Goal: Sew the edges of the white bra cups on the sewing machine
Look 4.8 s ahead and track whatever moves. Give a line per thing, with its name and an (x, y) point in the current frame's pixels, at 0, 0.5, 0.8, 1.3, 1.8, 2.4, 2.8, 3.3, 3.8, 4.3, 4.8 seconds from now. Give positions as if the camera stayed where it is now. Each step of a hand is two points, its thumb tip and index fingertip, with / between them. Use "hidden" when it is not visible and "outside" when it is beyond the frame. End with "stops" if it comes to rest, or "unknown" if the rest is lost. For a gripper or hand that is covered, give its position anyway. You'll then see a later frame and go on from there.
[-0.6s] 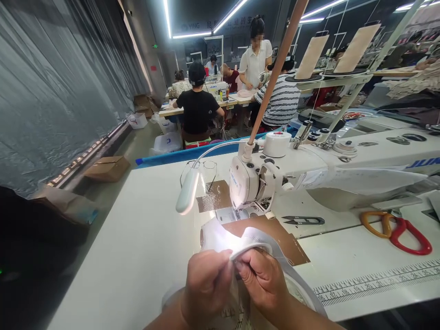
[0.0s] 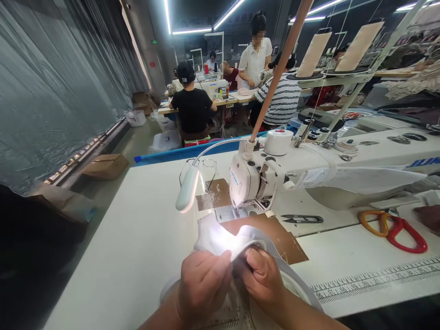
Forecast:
right hand: (238, 255)/(234, 265) (237, 257)/(232, 268) (238, 258)/(235, 270) (242, 261)/(234, 264) (243, 262)/(236, 270) (240, 264)/(235, 270) (240, 263)/(239, 274) (240, 262)/(240, 276) (240, 266)/(236, 277) (243, 263)/(245, 280) (241, 258)/(245, 276)

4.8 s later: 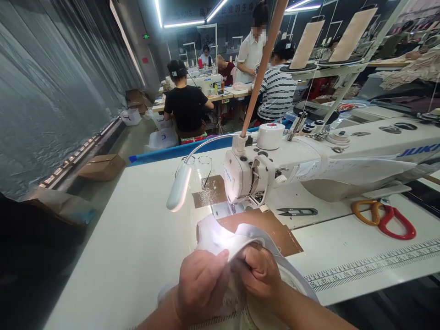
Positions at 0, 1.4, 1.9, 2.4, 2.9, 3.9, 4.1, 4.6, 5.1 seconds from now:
white lace bra: (236, 266) hidden hidden (261, 243) (243, 294) (235, 292) (233, 289) (233, 295) (231, 296)

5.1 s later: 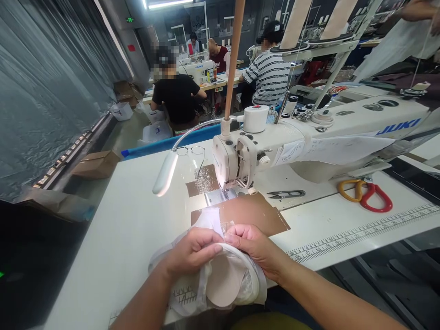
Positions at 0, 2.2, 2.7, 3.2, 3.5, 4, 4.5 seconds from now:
white lace bra: (221, 270) (213, 273) (214, 273) (218, 268) (219, 267) (220, 258) (214, 246)
left hand: (222, 248)/(226, 255) (218, 247)/(217, 254) (218, 255)/(222, 258) (216, 254)/(226, 250) (215, 253)/(227, 248) (217, 247)/(220, 246) (205, 238)/(215, 232)

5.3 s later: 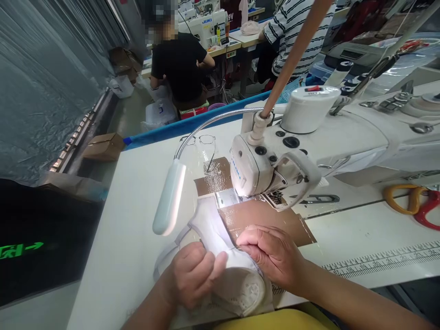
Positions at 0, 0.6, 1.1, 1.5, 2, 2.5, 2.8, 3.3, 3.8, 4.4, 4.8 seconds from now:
white lace bra: (225, 270) (225, 273) (224, 274) (223, 275) (223, 275) (220, 281) (219, 295) (220, 284) (221, 283) (224, 280) (225, 280)
left hand: (214, 271)/(226, 257) (213, 272)/(225, 258) (214, 269)/(224, 257) (213, 267)/(224, 257) (213, 265)/(224, 256) (219, 265)/(231, 261) (226, 270)/(232, 276) (228, 255)/(236, 253) (226, 256)/(235, 262) (227, 250)/(232, 256) (228, 248)/(231, 256)
right hand: (247, 244)/(241, 249) (254, 261)/(241, 262) (252, 263)/(239, 265) (252, 264)/(239, 264) (250, 261)/(241, 263) (252, 259)/(248, 266) (250, 260)/(244, 272) (240, 251)/(237, 258) (241, 253)/(237, 260) (242, 251)/(238, 258) (240, 250)/(239, 256)

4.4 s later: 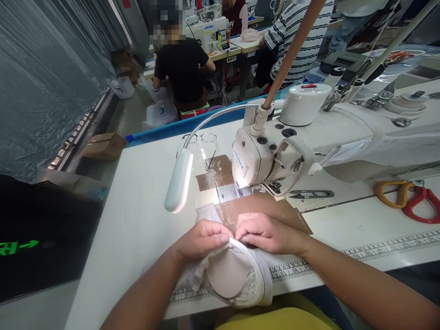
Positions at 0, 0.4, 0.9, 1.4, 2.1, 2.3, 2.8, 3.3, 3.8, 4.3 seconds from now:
white lace bra: (226, 266) (227, 266) (229, 264) (232, 260) (233, 266) (234, 267) (235, 268) (235, 264) stops
left hand: (229, 238)/(234, 245) (230, 235)/(232, 245) (229, 234)/(231, 244) (229, 226)/(229, 232) (232, 232)/(231, 241) (232, 234)/(232, 242) (232, 232)/(230, 242) (232, 232)/(232, 237) stops
right hand: (243, 238)/(239, 246) (241, 237)/(240, 244) (239, 235)/(238, 243) (236, 226)/(238, 235) (243, 237)/(236, 243) (244, 237)/(236, 243) (244, 235)/(239, 243) (240, 227)/(239, 235) (241, 224)/(237, 230) (241, 226)/(236, 232)

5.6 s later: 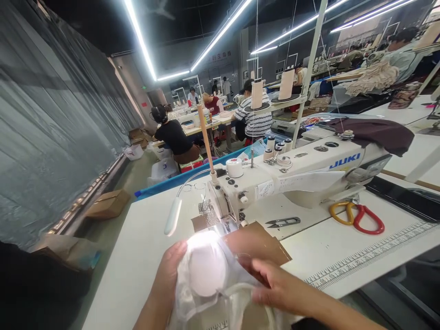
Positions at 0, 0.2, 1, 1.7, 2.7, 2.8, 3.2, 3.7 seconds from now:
white lace bra: (221, 289) (220, 288) (240, 285) (239, 279) (237, 283) (237, 283) (239, 285) (238, 286)
left hand: (190, 244)/(195, 248) (187, 244)/(192, 244) (207, 249)/(207, 262) (206, 254)/(214, 262) (211, 256)/(213, 269) stops
right hand: (250, 301)/(239, 274) (256, 320)/(246, 302) (211, 249)/(213, 254) (209, 250)/(212, 256) (213, 258)/(218, 267) (210, 260)/(211, 263) (211, 253)/(212, 259) (214, 254)/(211, 258)

